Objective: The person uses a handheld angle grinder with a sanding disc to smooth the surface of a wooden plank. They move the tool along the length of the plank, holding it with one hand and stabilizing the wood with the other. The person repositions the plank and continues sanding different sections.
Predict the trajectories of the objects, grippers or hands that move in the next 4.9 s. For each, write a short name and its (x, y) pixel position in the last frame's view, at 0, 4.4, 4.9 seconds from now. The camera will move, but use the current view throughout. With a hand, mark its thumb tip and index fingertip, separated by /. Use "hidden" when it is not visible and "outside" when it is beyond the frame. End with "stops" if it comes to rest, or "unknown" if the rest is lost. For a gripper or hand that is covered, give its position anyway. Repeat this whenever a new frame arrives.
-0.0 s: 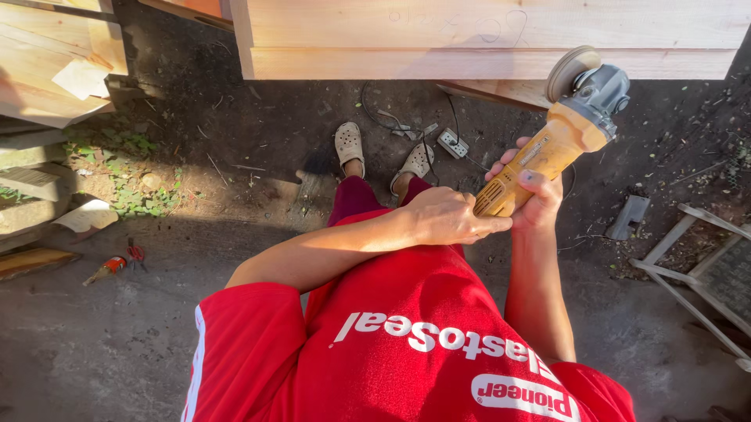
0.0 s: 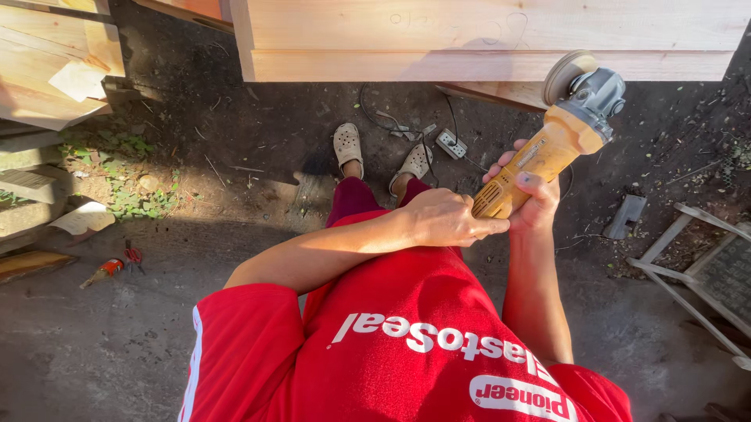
yellow angle grinder: (553, 142) (493, 168) (490, 162)
right hand: (527, 177)/(523, 142) (480, 203)/(481, 178) (479, 196)/(481, 172)

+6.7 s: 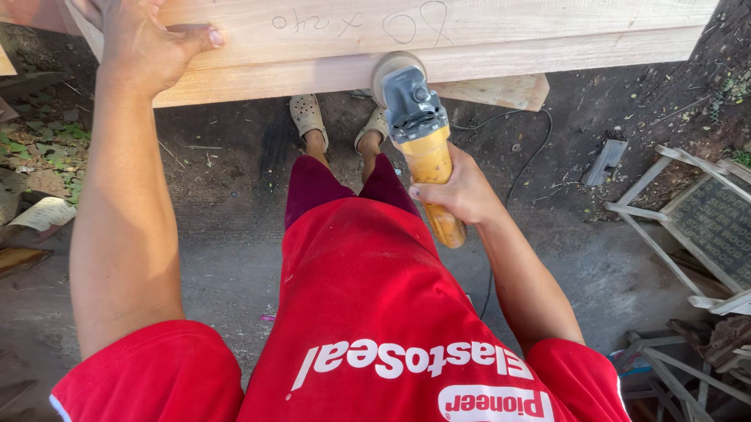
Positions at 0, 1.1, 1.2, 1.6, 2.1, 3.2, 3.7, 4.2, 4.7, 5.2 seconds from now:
yellow angle grinder: (424, 148) (673, 137) (641, 142) (568, 139) (581, 140) (527, 136) (558, 126) (507, 107) (477, 140) (441, 127)
pale wooden plank with pencil marking: (393, 38) (394, 33) (410, 34) (450, 35) (458, 23) (448, 25) (450, 34) (451, 44) (453, 55) (321, 252)
left hand: (215, 46)/outside (209, 31)/outside outside outside (406, 0)/outside outside unknown
right hand: (413, 192)/(416, 157) (646, 161)/(642, 138) (612, 170)/(608, 145) (546, 173)/(550, 144) (561, 173)/(565, 149) (516, 174)/(518, 147) (529, 153)/(529, 136) (485, 141)/(487, 128) (465, 161)/(467, 148) (434, 167)/(438, 149)

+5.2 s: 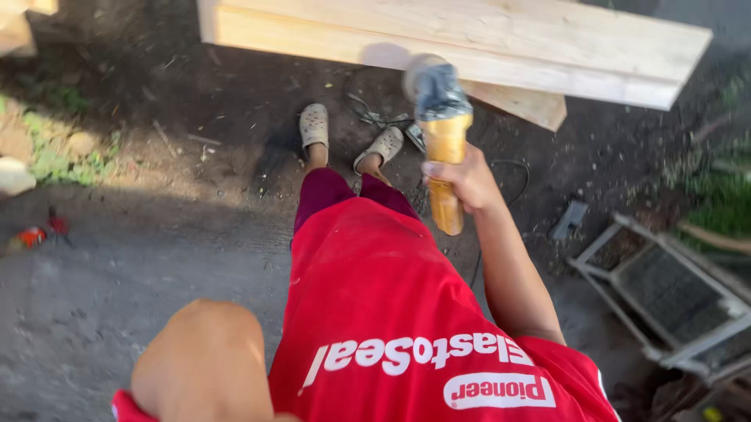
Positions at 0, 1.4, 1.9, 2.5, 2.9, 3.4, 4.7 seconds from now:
yellow angle grinder: (442, 138) (433, 182) (474, 163) (480, 172) (521, 171) (519, 174) (435, 198)
pale wooden plank with pencil marking: (452, 41) (462, 94) (411, 61) (420, 72) (412, 66) (421, 65) (342, 62)
left hand: outside (365, 49)/(344, 10) (303, 35)/(274, 2) (313, 32)/outside (308, 27)/outside (311, 27)/outside (318, 54)/outside
right hand: (432, 170)/(436, 159) (425, 194)/(426, 188) (452, 181)/(453, 172) (461, 189)/(464, 179) (495, 184)/(494, 177) (501, 185)/(501, 176) (421, 226)/(426, 207)

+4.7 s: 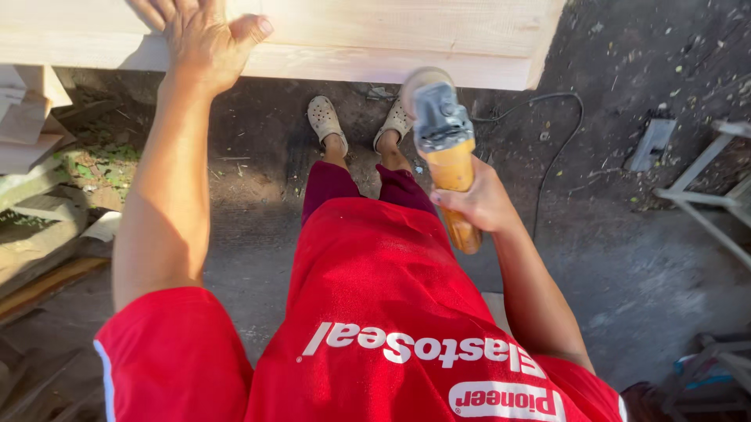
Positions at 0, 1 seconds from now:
yellow angle grinder: (447, 157) (437, 142)
left hand: (260, 26)/outside (280, 26)/outside
right hand: (435, 197)/(440, 169) (426, 176)/(431, 149)

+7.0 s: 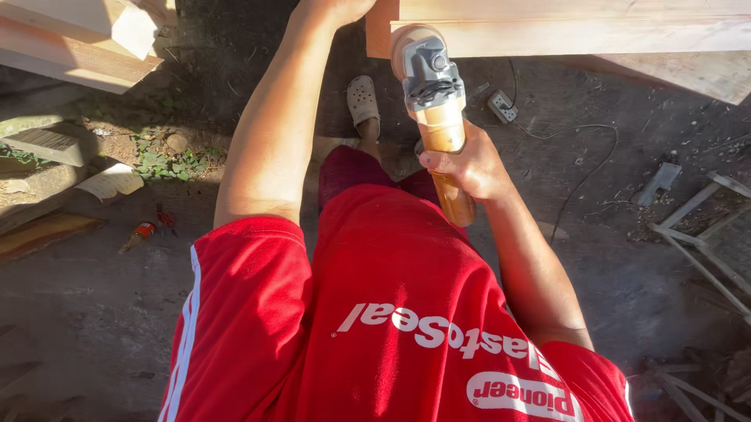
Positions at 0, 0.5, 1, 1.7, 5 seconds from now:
yellow angle grinder: (439, 123) (518, 134) (561, 150) (671, 150) (644, 141)
right hand: (428, 159)/(430, 130) (497, 155)/(501, 142) (541, 167)/(541, 153) (643, 162)/(635, 155) (620, 160)/(612, 145)

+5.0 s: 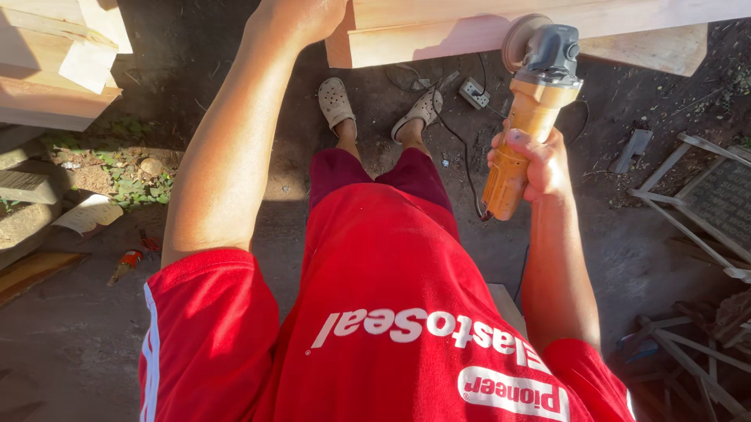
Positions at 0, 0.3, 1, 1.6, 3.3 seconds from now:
yellow angle grinder: (530, 115) (393, 124) (587, 116) (598, 135) (569, 189)
pale wooden plank with pencil marking: hidden (515, 22) (473, 18) outside outside
right hand: (507, 138)/(505, 122) (387, 164)/(392, 136) (570, 132)/(565, 122) (587, 152)/(575, 133) (567, 197)/(555, 179)

